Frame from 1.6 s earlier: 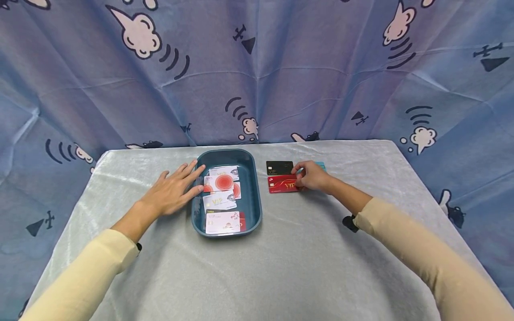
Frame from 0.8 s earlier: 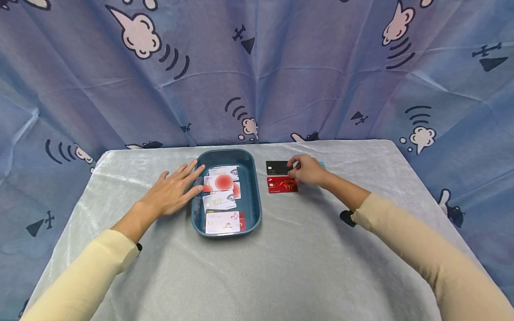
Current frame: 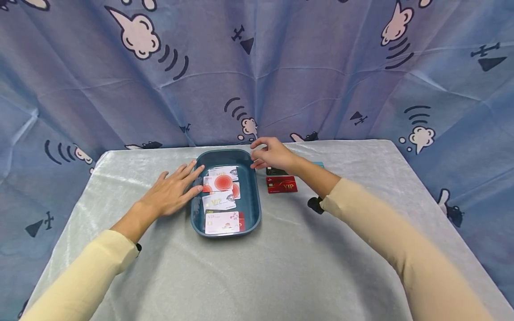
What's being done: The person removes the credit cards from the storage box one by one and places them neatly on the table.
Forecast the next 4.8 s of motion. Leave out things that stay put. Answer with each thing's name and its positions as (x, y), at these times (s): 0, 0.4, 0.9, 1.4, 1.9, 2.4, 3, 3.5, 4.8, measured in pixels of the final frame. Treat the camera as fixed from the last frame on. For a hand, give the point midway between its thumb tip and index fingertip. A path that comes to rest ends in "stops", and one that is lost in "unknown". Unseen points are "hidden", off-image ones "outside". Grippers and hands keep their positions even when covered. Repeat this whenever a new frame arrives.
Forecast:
right hand: (259, 151) (245, 161) (240, 164) (236, 167) (231, 169) (232, 168) (232, 171) (232, 172) (236, 170)

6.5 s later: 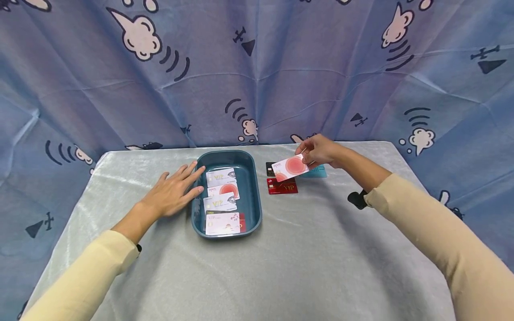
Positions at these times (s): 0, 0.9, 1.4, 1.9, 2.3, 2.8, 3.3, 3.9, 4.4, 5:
white card with red circles: (290, 168) (312, 181) (316, 184) (315, 187) stops
right hand: (307, 159) (331, 172) (334, 177) (334, 181) (333, 176) (313, 166) (285, 158) (259, 158) (249, 168) (241, 174)

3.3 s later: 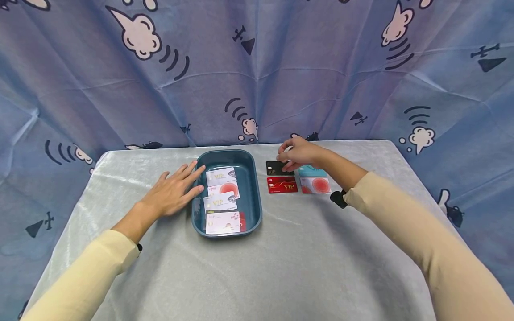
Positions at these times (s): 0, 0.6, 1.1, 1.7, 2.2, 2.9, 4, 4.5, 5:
white VIP card with gold lettering: (219, 202) (219, 202) (219, 202) (219, 202) (219, 202) (218, 202) (217, 199) (216, 199) (223, 190)
right hand: (286, 157) (259, 157) (249, 167) (241, 174) (237, 180) (233, 184) (235, 188) (233, 190) (241, 179)

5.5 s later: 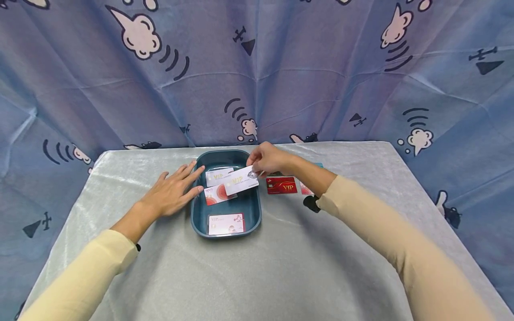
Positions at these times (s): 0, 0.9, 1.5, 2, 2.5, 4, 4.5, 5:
white VIP card with gold lettering: (240, 180) (273, 180) (281, 190) (285, 198) (284, 203) (278, 204) stops
right hand: (259, 169) (292, 169) (302, 181) (303, 189) (303, 195) (276, 167) (251, 167) (242, 170)

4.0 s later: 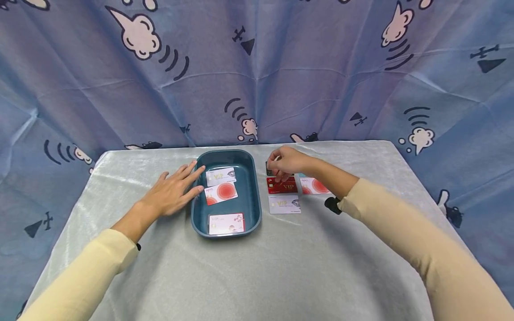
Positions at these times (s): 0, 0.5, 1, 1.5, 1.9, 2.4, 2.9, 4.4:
right hand: (276, 167) (251, 167) (242, 170) (237, 174) (235, 177) (234, 177) (234, 178) (233, 185)

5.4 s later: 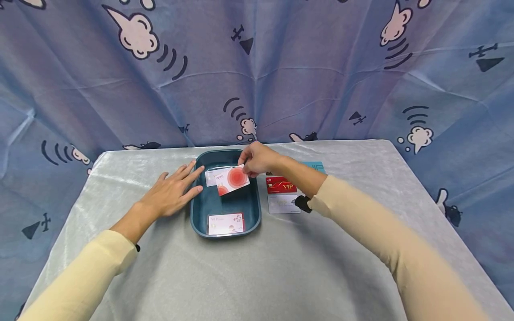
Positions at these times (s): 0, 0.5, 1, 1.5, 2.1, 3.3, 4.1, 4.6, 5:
white card with red circles: (232, 180) (254, 173) (276, 172) (293, 176) (311, 189) (321, 203) stops
right hand: (250, 170) (272, 163) (295, 162) (312, 168) (328, 180) (338, 196) (337, 195) (321, 175) (297, 159)

